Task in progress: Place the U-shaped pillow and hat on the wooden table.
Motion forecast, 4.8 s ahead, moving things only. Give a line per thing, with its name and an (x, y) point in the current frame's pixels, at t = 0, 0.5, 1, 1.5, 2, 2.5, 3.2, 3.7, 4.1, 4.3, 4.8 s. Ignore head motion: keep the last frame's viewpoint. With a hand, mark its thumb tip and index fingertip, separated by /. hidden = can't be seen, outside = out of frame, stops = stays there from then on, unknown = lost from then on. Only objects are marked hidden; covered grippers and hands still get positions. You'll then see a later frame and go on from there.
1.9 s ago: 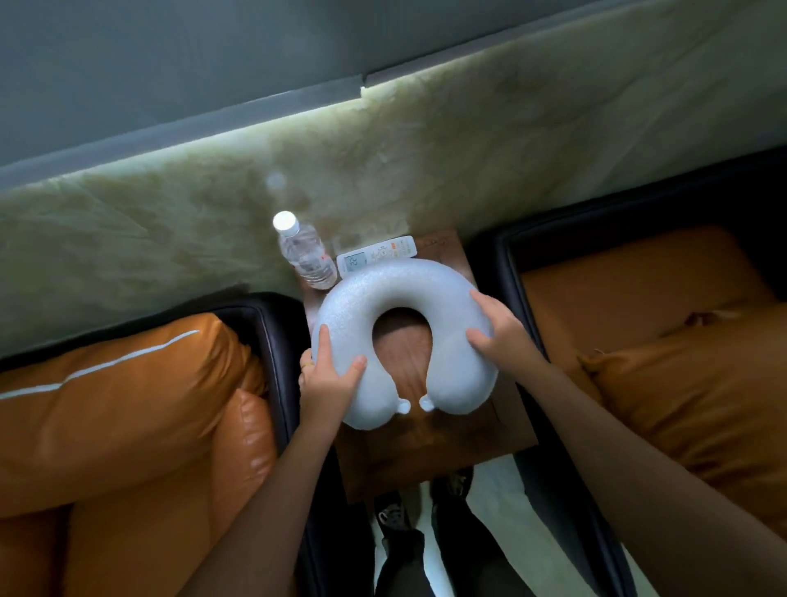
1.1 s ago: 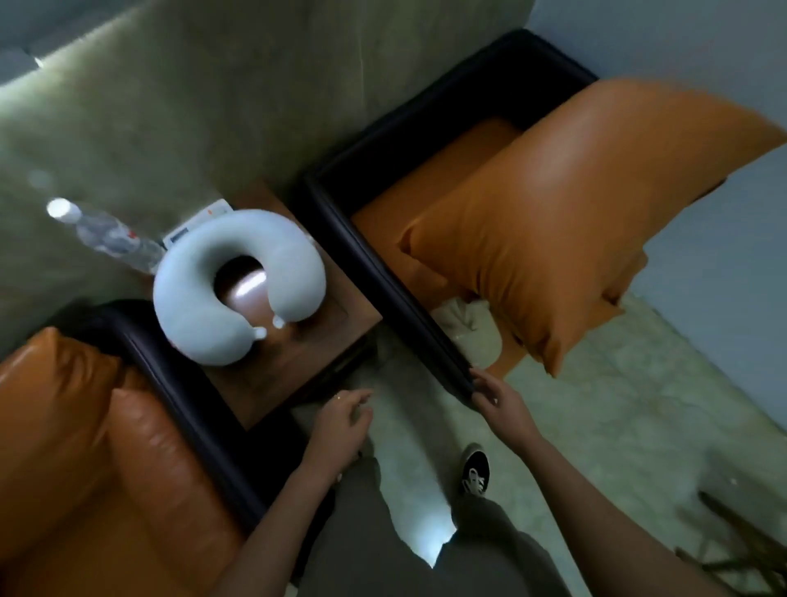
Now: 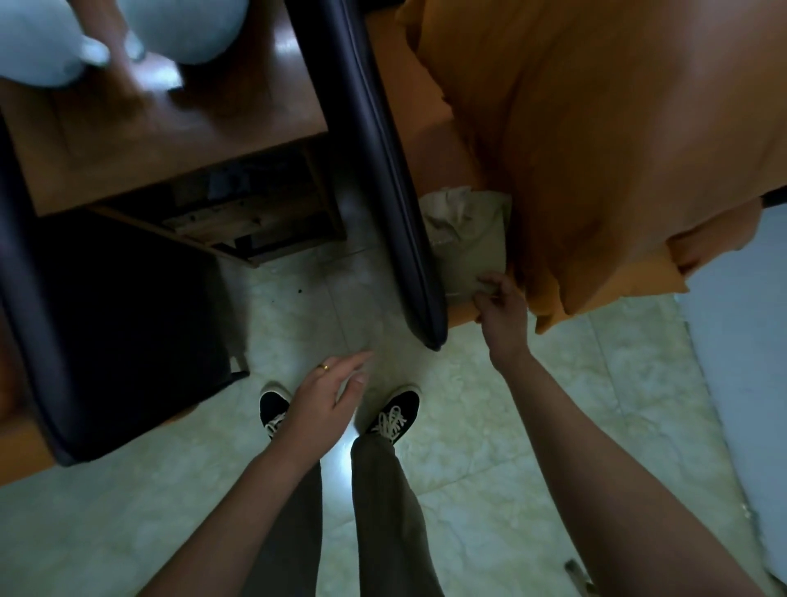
khaki baseball cap: (467, 241) (532, 370) (429, 414) outside hidden hidden hidden hidden outside outside outside
left hand: (359, 373)/(371, 349) (364, 396)/(380, 357) (245, 395)/(289, 340) unknown
right hand: (475, 297)/(477, 280) (610, 410)/(626, 367) (612, 533)/(643, 392) unknown

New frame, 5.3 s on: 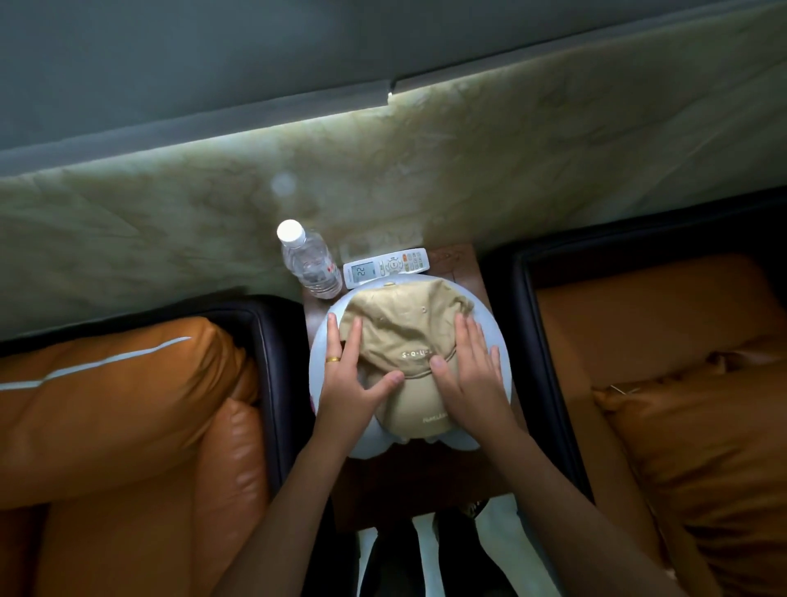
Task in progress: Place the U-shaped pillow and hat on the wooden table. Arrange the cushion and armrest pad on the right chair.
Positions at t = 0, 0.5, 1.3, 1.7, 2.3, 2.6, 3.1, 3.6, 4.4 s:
khaki baseball cap: (408, 354) (408, 338) stops
large orange back cushion: (707, 462) (707, 462) (707, 462) (707, 462) (707, 462) (707, 462) outside outside (706, 292)
left hand: (403, 377)/(361, 320) (414, 521)/(419, 486) outside outside outside outside outside outside (726, 257)/(660, 238)
right hand: (438, 358)/(460, 315) (542, 530)/(557, 486) outside outside outside outside outside outside outside

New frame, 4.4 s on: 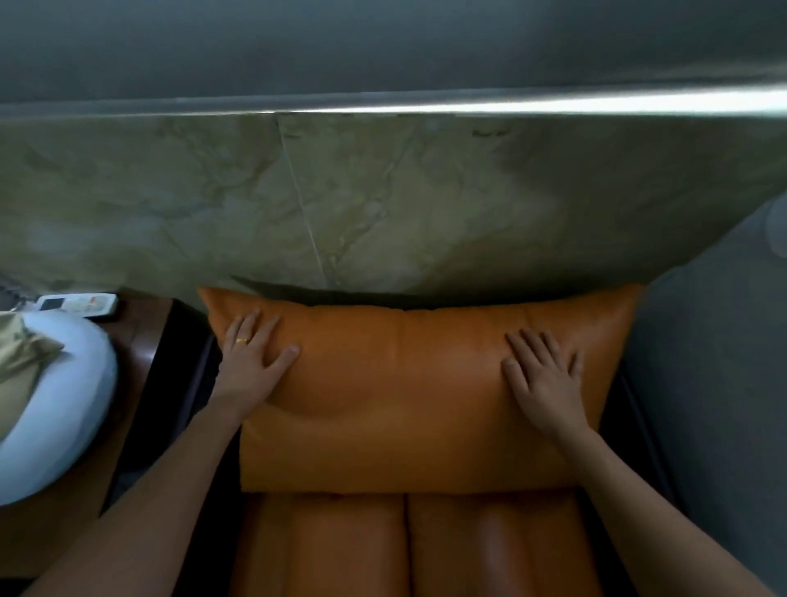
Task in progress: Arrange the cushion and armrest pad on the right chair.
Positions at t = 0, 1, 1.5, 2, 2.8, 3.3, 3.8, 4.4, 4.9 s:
large orange back cushion: (416, 394) (423, 385) (420, 396) (416, 401) (410, 393) (419, 391) (427, 392) (374, 400) (374, 400)
small orange armrest pad: (348, 545) (348, 545) (348, 545) (348, 545) (348, 545) (348, 545) (348, 545) outside outside
left hand: (299, 344)/(277, 317) (256, 347)/(218, 310) (348, 359)/(322, 318) (400, 363)/(387, 331) (336, 337)/(319, 315) (294, 344)/(275, 320) (310, 486)/(275, 456) outside outside
right hand: (508, 358)/(510, 333) (622, 338)/(651, 311) (506, 346)/(525, 312) (437, 354)/(443, 327) (498, 327)/(508, 310) (517, 334)/(530, 315) (480, 398)/(508, 371) outside/(368, 581) outside/(377, 596)

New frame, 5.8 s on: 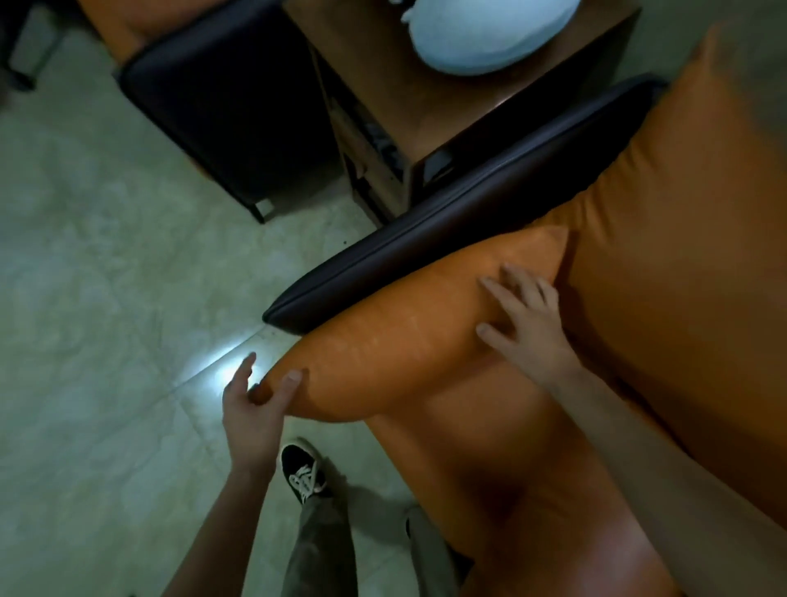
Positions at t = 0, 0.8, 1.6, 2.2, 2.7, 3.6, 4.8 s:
small orange armrest pad: (406, 330) (446, 310) (434, 317) (513, 338) stops
small orange armrest pad: (578, 535) (578, 535) (578, 535) (544, 533) (524, 508) (581, 519) (556, 567)
left hand: (301, 376)/(255, 351) (392, 370)/(334, 327) (413, 408)/(366, 359) (537, 480)/(532, 452) (614, 533)/(585, 457) outside outside
right hand: (479, 325)/(484, 279) (483, 303)/(494, 239) (455, 333)/(470, 277) (597, 483)/(619, 445) (616, 584)/(659, 591) outside outside

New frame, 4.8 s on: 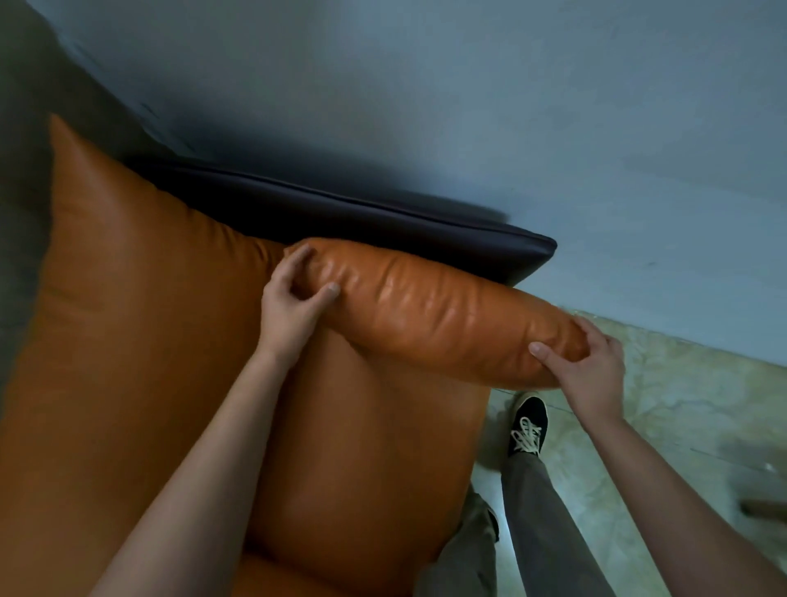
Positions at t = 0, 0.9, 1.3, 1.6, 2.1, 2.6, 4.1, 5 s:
large orange back cushion: (129, 369) (129, 369) (129, 369) (129, 369) (168, 415) (158, 400) (90, 454) (66, 472)
small orange armrest pad: (437, 314) (412, 312) (428, 316) (446, 286) stops
left hand: (337, 283)/(310, 245) (373, 278)/(332, 236) (363, 278)/(324, 240) (265, 348)/(218, 307) (30, 398)/outside outside (98, 564)/(38, 564) (227, 569)/(192, 529)
right hand: (533, 344)/(576, 314) (510, 306)/(528, 265) (523, 328)/(565, 288) (392, 370)/(411, 311) (45, 371)/(21, 356) (61, 219)/(59, 189) (176, 314)/(131, 289) (265, 343)/(216, 361)

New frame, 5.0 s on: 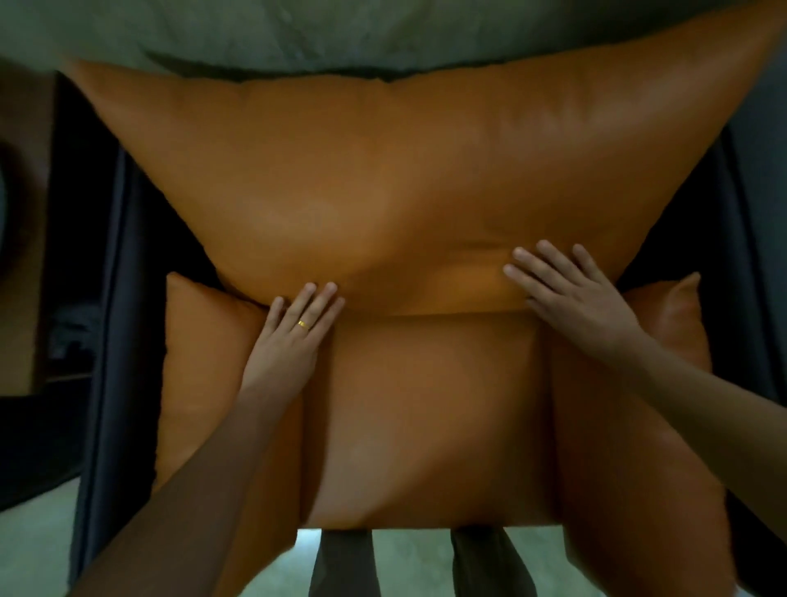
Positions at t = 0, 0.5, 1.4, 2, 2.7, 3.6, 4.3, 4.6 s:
large orange back cushion: (412, 191) (431, 169) stops
small orange armrest pad: (215, 418) (195, 452) (214, 448) (201, 470) (193, 439) (206, 423) (214, 439) (214, 439)
left hand: (303, 341)/(331, 296) (200, 551)/(159, 535) (163, 595)/(154, 564) outside (162, 589)/outside (174, 554)/(188, 553) (286, 518)/(266, 499) (324, 461)/(306, 430)
right hand: (540, 298)/(515, 262) (245, 465)/(211, 425) (198, 390)/(178, 370) (193, 417)/(174, 367) (208, 440)/(183, 384) (209, 417)/(183, 364) (301, 423)/(286, 375) (380, 405)/(384, 355)

